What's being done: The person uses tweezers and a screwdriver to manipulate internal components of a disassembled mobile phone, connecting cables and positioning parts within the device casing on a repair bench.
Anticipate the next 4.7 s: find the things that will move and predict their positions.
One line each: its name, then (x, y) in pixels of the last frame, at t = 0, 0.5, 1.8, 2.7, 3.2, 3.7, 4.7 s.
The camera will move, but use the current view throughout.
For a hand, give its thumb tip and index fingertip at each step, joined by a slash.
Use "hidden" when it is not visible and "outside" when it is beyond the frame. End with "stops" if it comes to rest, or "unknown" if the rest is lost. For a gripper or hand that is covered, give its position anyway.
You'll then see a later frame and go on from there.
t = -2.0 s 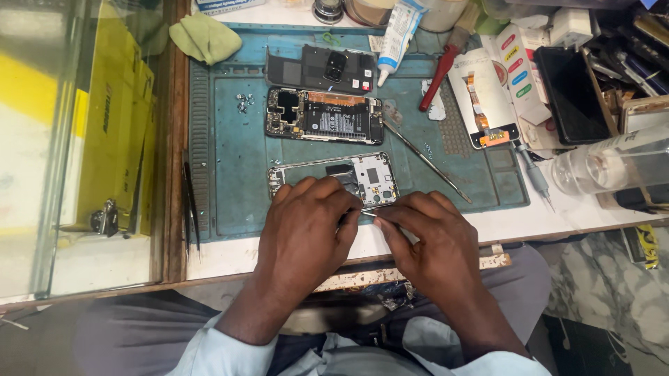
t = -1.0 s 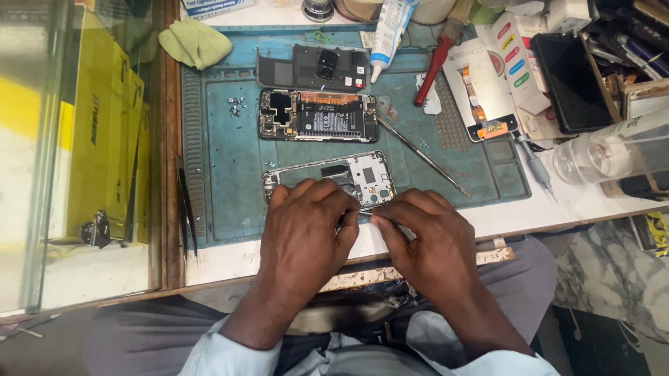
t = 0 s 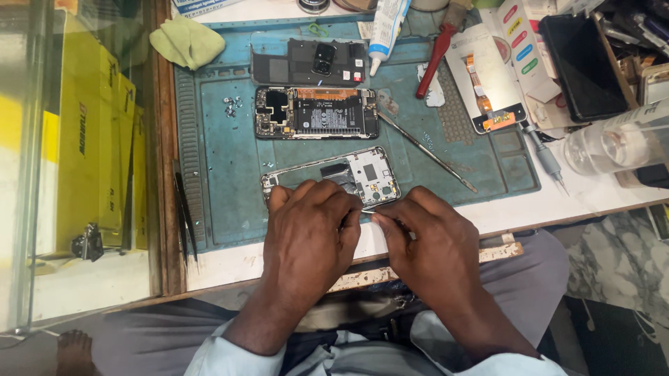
white and silver phone midframe: (331, 185) (332, 184) (332, 189) (333, 188) (337, 197) (337, 194) (332, 189)
silver metal tweezers: (396, 221) (396, 221) (397, 226) (415, 223) (424, 239) (423, 241) (416, 240)
right hand: (378, 219)/(383, 214) (376, 220)/(374, 207) (383, 226)/(378, 211) (388, 220)/(388, 198) (388, 219)/(392, 204) (387, 222)/(391, 205) (371, 246)/(393, 207)

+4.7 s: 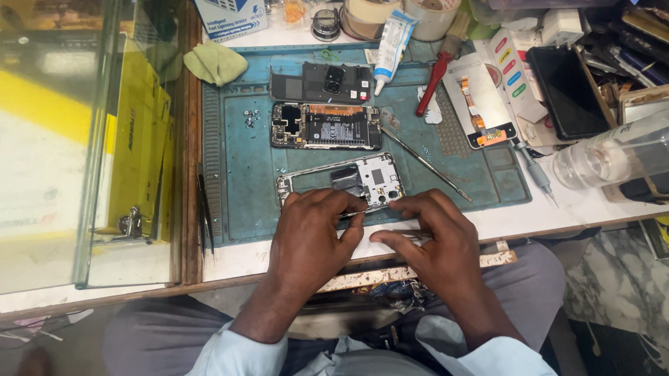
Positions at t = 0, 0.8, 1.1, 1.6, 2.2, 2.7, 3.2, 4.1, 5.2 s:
silver metal tweezers: (415, 235) (416, 229) (416, 231) (410, 222) (397, 221) (397, 221) (399, 221) (396, 221) (426, 221)
right hand: (374, 241)/(395, 206) (387, 227)/(395, 205) (380, 231)/(395, 206) (388, 221)/(395, 212) (377, 219)/(381, 211) (374, 217)/(380, 203) (374, 218)/(378, 206) (372, 217)/(375, 208) (390, 220)/(402, 208)

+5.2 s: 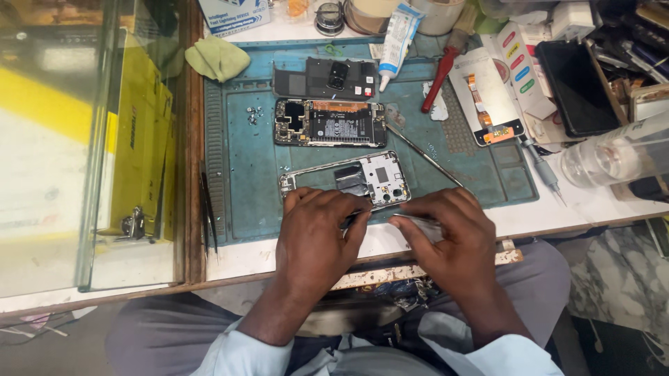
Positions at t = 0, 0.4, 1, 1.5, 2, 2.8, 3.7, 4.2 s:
silver metal tweezers: (431, 221) (489, 233) (455, 224) (445, 240) (442, 237) (436, 212) (441, 210) (418, 249)
right hand: (395, 220)/(407, 208) (548, 218)/(465, 213) (420, 218)/(424, 205) (406, 229)/(403, 222) (404, 227)/(402, 220) (402, 220)/(392, 211) (404, 218)/(394, 212) (410, 215)/(410, 210)

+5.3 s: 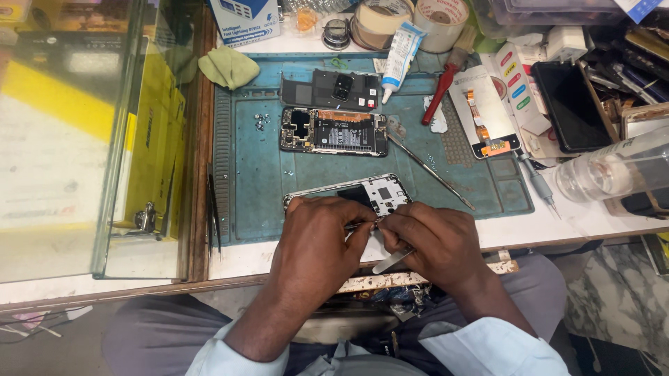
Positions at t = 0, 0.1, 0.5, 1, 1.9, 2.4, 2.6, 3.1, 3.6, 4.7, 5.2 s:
silver metal tweezers: (407, 253) (404, 252) (403, 250) (392, 247) (428, 248) (408, 254) (407, 255) (402, 257) (403, 254) (427, 242) (421, 236)
right hand: (383, 232)/(388, 221) (383, 232)/(388, 220) (383, 232)/(388, 222) (391, 243)/(391, 225) (399, 227)/(408, 218) (390, 231)/(392, 221) (391, 233)/(391, 219) (401, 248)/(389, 221) (405, 245)/(387, 221) (404, 232)/(402, 217) (400, 234)/(399, 222)

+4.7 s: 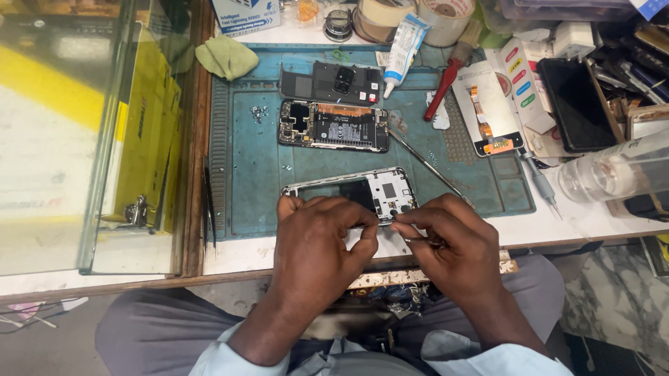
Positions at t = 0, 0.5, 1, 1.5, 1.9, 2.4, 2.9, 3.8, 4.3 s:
white and silver phone midframe: (349, 201) (349, 198) (349, 196) (349, 197) (347, 197) (348, 197) (344, 191) (341, 187) (338, 185)
silver metal tweezers: (429, 241) (422, 236) (417, 231) (413, 237) (419, 233) (413, 228) (412, 226) (490, 197) (452, 217)
left hand: (373, 236)/(370, 232) (373, 231)/(367, 227) (369, 230)/(367, 226) (371, 229)/(367, 225) (368, 227)/(365, 224) (369, 231)/(366, 223) (376, 226)/(371, 214) (369, 218)/(365, 213) (368, 220)/(366, 213)
right hand: (405, 231)/(403, 216) (400, 232)/(400, 221) (393, 231)/(397, 221) (394, 226)/(399, 221) (397, 232)/(395, 217) (393, 232)/(397, 221) (393, 229)/(394, 214) (505, 174)/(454, 188) (410, 216)/(409, 208)

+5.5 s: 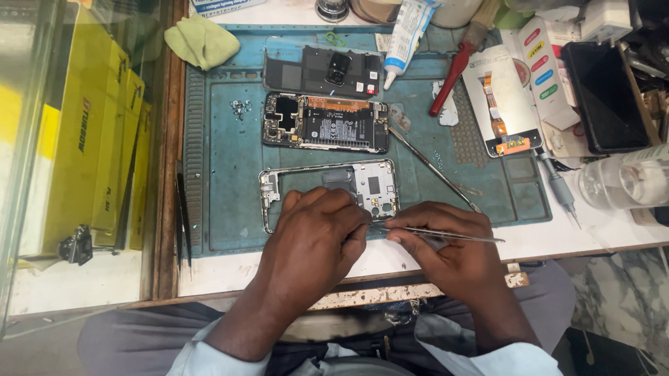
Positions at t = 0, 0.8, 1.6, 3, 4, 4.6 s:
silver metal tweezers: (441, 233) (428, 226) (423, 231) (453, 231) (413, 234) (413, 236)
right hand: (395, 237)/(393, 224) (388, 238)/(386, 223) (402, 242)/(381, 229) (404, 230)/(402, 219) (382, 235)/(387, 222) (382, 236)/(388, 222)

